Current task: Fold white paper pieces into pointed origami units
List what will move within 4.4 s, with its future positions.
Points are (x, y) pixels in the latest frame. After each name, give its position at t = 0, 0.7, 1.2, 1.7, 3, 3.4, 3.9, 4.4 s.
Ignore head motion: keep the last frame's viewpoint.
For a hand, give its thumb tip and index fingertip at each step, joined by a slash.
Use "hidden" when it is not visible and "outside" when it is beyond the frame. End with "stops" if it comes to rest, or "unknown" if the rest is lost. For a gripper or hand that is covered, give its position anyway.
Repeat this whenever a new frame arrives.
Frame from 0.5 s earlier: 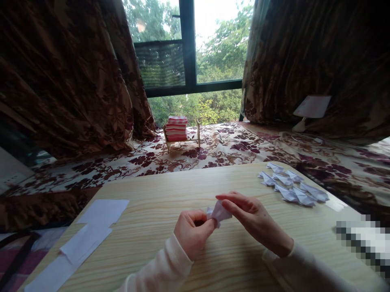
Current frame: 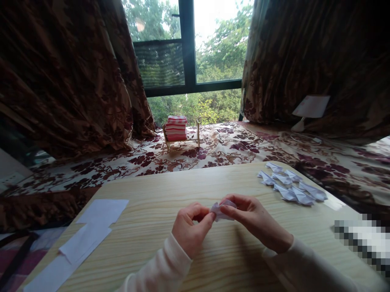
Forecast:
folded white origami unit: (222, 211) (224, 216) (223, 225) (213, 201) (211, 196) (214, 198) (213, 203) (215, 209)
left hand: (215, 215)/(217, 223) (214, 218)/(217, 231) (216, 219)/(217, 233) (209, 205)/(209, 218) (213, 208)/(209, 211) (216, 210)/(212, 216) (214, 209)/(214, 217) (218, 215)/(217, 228)
right hand: (221, 208)/(219, 211) (217, 215)/(215, 213) (217, 216)/(220, 225) (224, 197)/(221, 204) (216, 209)/(216, 214) (216, 210)/(217, 219) (216, 210)/(214, 215) (218, 211)/(219, 218)

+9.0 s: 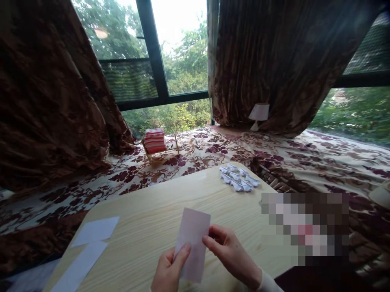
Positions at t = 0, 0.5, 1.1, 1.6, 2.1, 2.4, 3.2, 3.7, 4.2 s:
white rectangular paper piece: (193, 244) (189, 265) (186, 259) (184, 254) (182, 253) (181, 258) (182, 255) stops
left hand: (192, 246)/(197, 252) (185, 250)/(192, 259) (182, 246)/(189, 248) (178, 243)/(182, 244) (167, 250)/(173, 239) (173, 252)/(181, 243) (178, 254)/(182, 246) (180, 255)/(183, 251) (179, 255)/(184, 253)
right hand: (202, 238)/(196, 238) (196, 249)/(185, 243) (198, 252)/(177, 253) (197, 242)/(185, 230) (187, 246)/(190, 253) (189, 245)/(187, 229) (187, 239)/(188, 246) (186, 238)/(189, 245) (185, 238)/(184, 240)

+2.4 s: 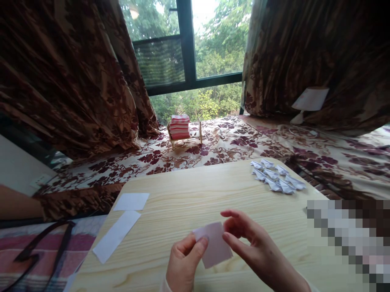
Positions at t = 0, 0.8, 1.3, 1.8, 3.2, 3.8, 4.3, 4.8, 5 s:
white rectangular paper piece: (213, 245) (217, 243) (217, 242) (219, 244) (225, 246) (208, 217) (197, 217) (221, 181) (216, 195)
left hand: (207, 238)/(212, 230) (212, 241)/(213, 234) (215, 243)/(216, 239) (214, 242)/(215, 241) (212, 244)/(213, 265) (205, 231)/(206, 234) (183, 228)/(183, 234) (221, 187)/(222, 192) (215, 199)/(217, 205)
right hand: (224, 235)/(220, 218) (223, 229)/(224, 236) (223, 228)/(224, 236) (223, 228)/(218, 229) (231, 210)/(224, 222) (207, 231)/(203, 231) (237, 220)/(236, 226) (223, 184)/(219, 185) (219, 197)/(215, 201)

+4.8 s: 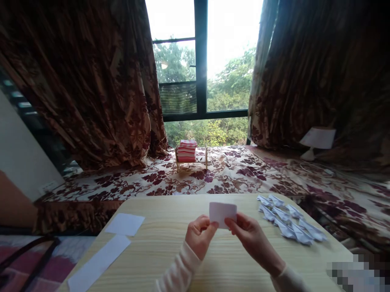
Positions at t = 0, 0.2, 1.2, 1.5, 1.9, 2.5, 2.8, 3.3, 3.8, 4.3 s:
white rectangular paper piece: (222, 215) (216, 231) (209, 244) (211, 246) (212, 248) (212, 250) (213, 251) (213, 255) (213, 258) (214, 261)
left hand: (222, 222)/(224, 228) (215, 236)/(217, 244) (212, 241)/(214, 248) (213, 244)/(215, 252) (215, 245)/(216, 250) (207, 243)/(209, 238) (208, 244)/(211, 247) (207, 244)/(210, 249) (208, 245)/(210, 246) (210, 245)/(211, 260)
right hand: (224, 219)/(220, 220) (219, 234)/(215, 239) (220, 240)/(218, 231) (220, 239)/(218, 238) (221, 238)/(217, 240) (220, 242)/(216, 245) (219, 243)/(215, 245) (217, 243)/(215, 238) (217, 243)/(216, 250) (217, 240)/(216, 247)

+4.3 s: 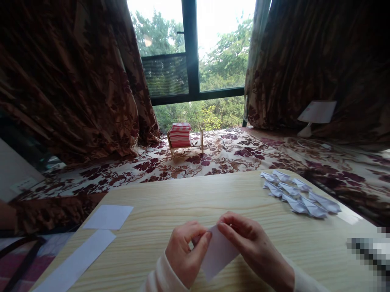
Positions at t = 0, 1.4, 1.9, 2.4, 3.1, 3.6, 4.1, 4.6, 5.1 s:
white rectangular paper piece: (217, 251) (209, 228) (203, 222) (211, 240) (216, 243) (217, 240) (216, 239) (215, 240) (214, 231)
left hand: (210, 232)/(212, 251) (200, 218)/(206, 221) (195, 213)/(200, 216) (208, 226)/(210, 236) (211, 234)/(214, 249) (212, 240)/(216, 253) (210, 239)/(220, 246) (210, 236)/(216, 245) (215, 234)/(221, 242)
right hand: (219, 226)/(218, 233) (204, 248)/(206, 261) (209, 234)/(207, 248) (217, 233)/(219, 247) (221, 235)/(208, 233) (229, 240)/(211, 239) (227, 242)/(212, 242) (225, 236)/(211, 235) (222, 217)/(224, 235)

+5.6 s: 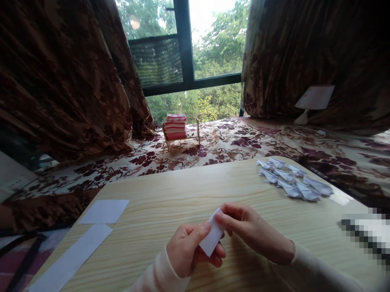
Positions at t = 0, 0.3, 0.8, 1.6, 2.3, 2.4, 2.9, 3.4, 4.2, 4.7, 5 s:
white rectangular paper piece: (213, 232) (213, 232) (214, 231) (215, 214) (215, 246) (216, 249) (207, 237) (213, 245) (187, 219) (208, 217) (209, 221)
left hand: (212, 221)/(225, 239) (211, 222)/(224, 240) (214, 223)/(223, 244) (201, 218)/(201, 233) (211, 239)/(207, 257) (211, 241)/(206, 261) (206, 229)/(205, 250) (210, 234)/(210, 254) (186, 215)/(186, 229) (208, 226)/(208, 236) (208, 229)/(208, 243)
right hand: (214, 216)/(221, 231) (214, 215)/(219, 229) (214, 214)/(220, 229) (222, 202)/(224, 213) (215, 241)/(226, 255) (217, 240)/(230, 256) (234, 196)/(234, 206) (215, 234)/(224, 251) (228, 210)/(232, 222) (213, 215)/(222, 229) (210, 228)/(213, 235)

